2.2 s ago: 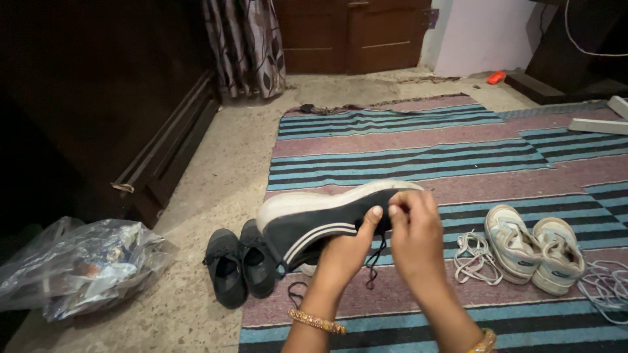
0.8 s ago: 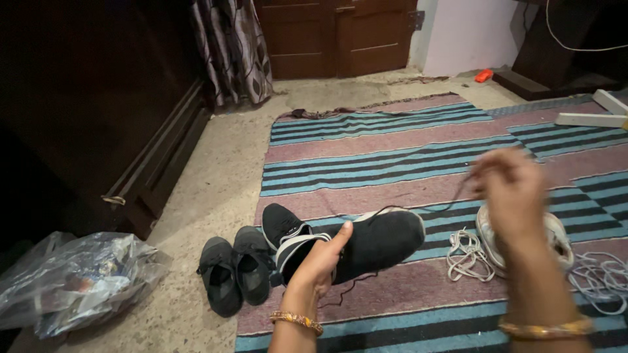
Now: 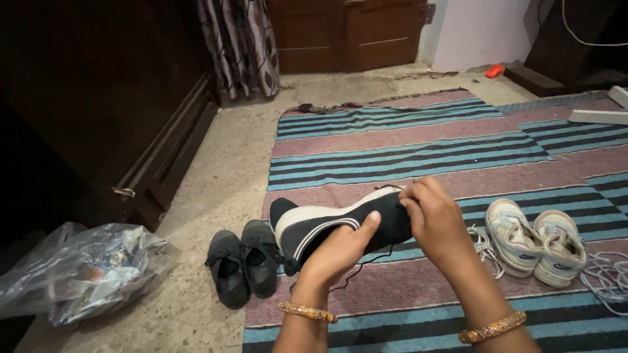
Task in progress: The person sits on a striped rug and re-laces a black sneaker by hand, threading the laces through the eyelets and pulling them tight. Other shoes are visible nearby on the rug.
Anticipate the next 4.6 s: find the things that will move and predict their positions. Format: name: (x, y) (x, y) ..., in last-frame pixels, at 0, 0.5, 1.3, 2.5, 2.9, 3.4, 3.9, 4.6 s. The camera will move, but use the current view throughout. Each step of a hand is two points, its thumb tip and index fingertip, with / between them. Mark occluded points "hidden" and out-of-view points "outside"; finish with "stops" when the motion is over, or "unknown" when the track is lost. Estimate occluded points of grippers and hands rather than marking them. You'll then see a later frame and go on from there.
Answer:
black sneaker with white sole: (345, 224) (358, 227) (310, 189) (347, 184) (268, 186) (197, 189) (174, 188) (293, 164)
black shoelace: (378, 257) (422, 188) (398, 188) (376, 192) (361, 194) (347, 199) (320, 211) (332, 204)
left hand: (377, 213)/(373, 236) (379, 219)/(363, 257) (322, 181)/(321, 182) (361, 207)/(369, 198) (294, 195)/(305, 234) (220, 189)/(247, 232) (193, 185)/(226, 231) (263, 191)/(302, 184)
right hand: (405, 200)/(406, 196) (445, 171)/(444, 169) (420, 194)/(417, 199) (365, 202)/(363, 184) (397, 207)/(387, 220) (440, 223)/(436, 231) (454, 252)/(449, 254) (374, 227)/(372, 219)

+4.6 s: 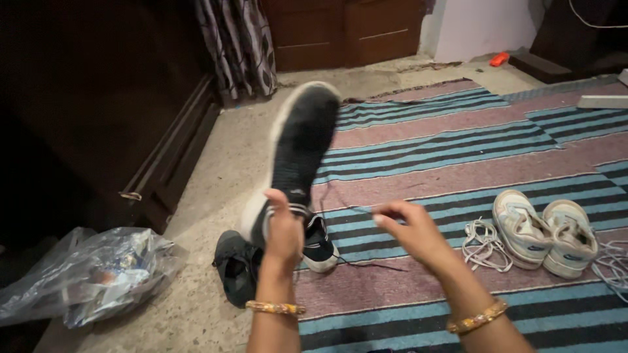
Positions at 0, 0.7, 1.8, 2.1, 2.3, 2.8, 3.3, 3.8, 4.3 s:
black sneaker with white sole: (294, 162) (326, 177) (343, 197) (346, 181) (339, 182) (267, 189) (241, 189) (372, 180) (376, 193)
black shoelace: (336, 201) (366, 205) (426, 249) (369, 211) (366, 200) (360, 194) (356, 197) (365, 279) (371, 262)
left hand: (265, 190)/(304, 182) (346, 204)/(342, 237) (367, 216)/(357, 196) (358, 210)/(362, 213) (373, 215)/(368, 196) (289, 195)/(302, 233) (257, 188)/(279, 225) (311, 184)/(367, 173) (323, 191)/(380, 189)
right hand: (378, 222)/(376, 215) (372, 194)/(361, 201) (398, 176)/(391, 193) (363, 213)/(376, 174) (363, 206)/(361, 176) (393, 209)/(384, 216) (412, 211)/(402, 221) (368, 212)/(370, 212) (399, 180)/(401, 195)

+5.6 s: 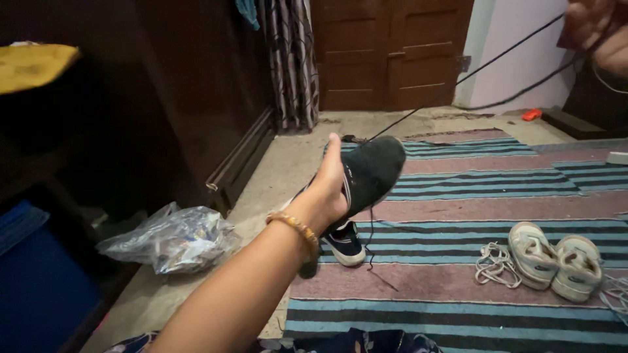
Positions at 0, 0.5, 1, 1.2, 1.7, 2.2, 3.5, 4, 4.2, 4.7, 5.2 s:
black sneaker with white sole: (359, 179) (357, 199) (368, 199) (376, 200) (366, 200) (355, 205) (351, 200) (351, 208) (348, 213) (349, 208) (346, 206)
black shoelace: hidden hidden (450, 176) (458, 176) (377, 257) (371, 256) (368, 256) (365, 261) (362, 266) (363, 260) (368, 249)
left hand: (336, 135)/(385, 147) (333, 166)/(361, 173) (350, 179)/(361, 186) (358, 177)/(371, 185) (358, 192)/(361, 195) (343, 183)/(355, 189) (342, 184)/(349, 189) (346, 190)/(349, 193) (347, 191)/(346, 194) (348, 189)/(345, 190) (345, 187)/(343, 191)

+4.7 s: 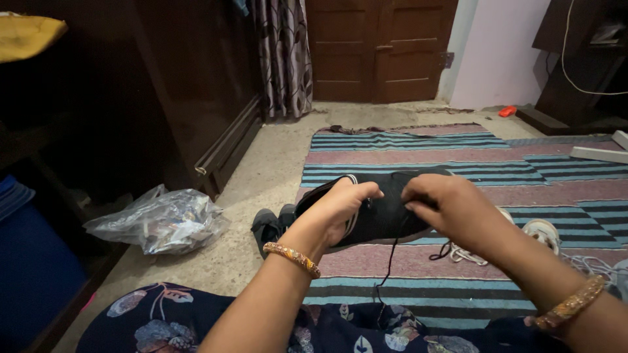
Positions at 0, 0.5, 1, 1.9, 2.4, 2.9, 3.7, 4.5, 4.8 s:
black sneaker with white sole: (377, 210) (374, 208) (374, 206) (373, 206) (375, 183) (374, 183) (378, 185) (374, 182) (372, 181)
black shoelace: (391, 260) (395, 250) (396, 252) (396, 249) (393, 242) (396, 243) (399, 243) (397, 241) (396, 239)
left hand: (378, 191)/(373, 192) (375, 188)/(371, 193) (369, 181)/(375, 187) (372, 184)/(377, 186) (391, 202)/(387, 178) (390, 200)/(385, 176) (390, 200)/(388, 186) (392, 200)/(384, 183) (395, 200)/(393, 179)
right hand: (408, 208)/(405, 197) (403, 205)/(401, 198) (401, 212)/(399, 195) (401, 206)/(398, 180) (404, 201)/(399, 186) (401, 199)/(396, 180) (403, 206)/(398, 188) stops

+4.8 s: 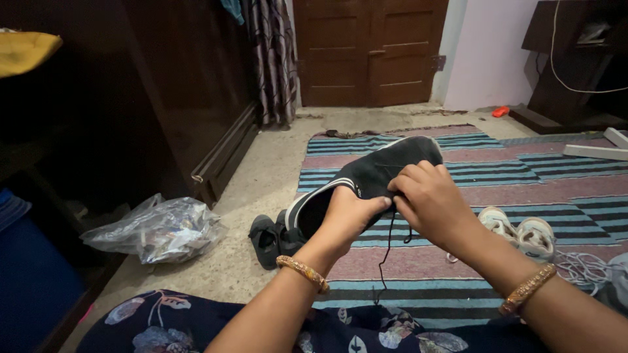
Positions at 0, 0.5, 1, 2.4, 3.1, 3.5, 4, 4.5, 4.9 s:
black shoelace: (390, 240) (398, 244) (402, 249) (401, 248) (401, 248) (395, 243) (391, 243) (393, 246) (394, 249)
left hand: (388, 202)/(385, 180) (390, 207)/(386, 182) (391, 213)/(387, 192) (390, 211)/(384, 195) (387, 208)/(378, 191) (388, 200)/(384, 183) (388, 198)/(382, 179) (389, 199)/(385, 180) (389, 201)/(384, 185)

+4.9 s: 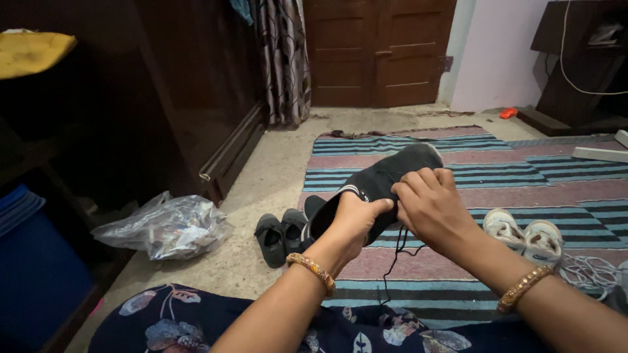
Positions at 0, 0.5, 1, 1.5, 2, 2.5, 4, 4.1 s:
black sneaker with white sole: (374, 187) (376, 185) (380, 181) (377, 181) (368, 191) (294, 175) (385, 172) (389, 172)
black shoelace: (398, 251) (398, 247) (398, 246) (396, 253) (392, 245) (405, 176) (387, 236) (389, 236)
left hand: (394, 203)/(389, 187) (394, 202)/(389, 185) (397, 199)/(394, 186) (391, 195)/(387, 182) (363, 178)/(371, 176) (282, 161)/(295, 155) (343, 150)/(390, 155) (348, 151)/(392, 155)
right hand: (399, 208)/(395, 191) (407, 202)/(396, 189) (405, 202)/(397, 192) (403, 204)/(393, 189) (392, 199)/(389, 193) (529, 103)/(512, 118) (405, 184)/(405, 188) (405, 185)/(406, 189)

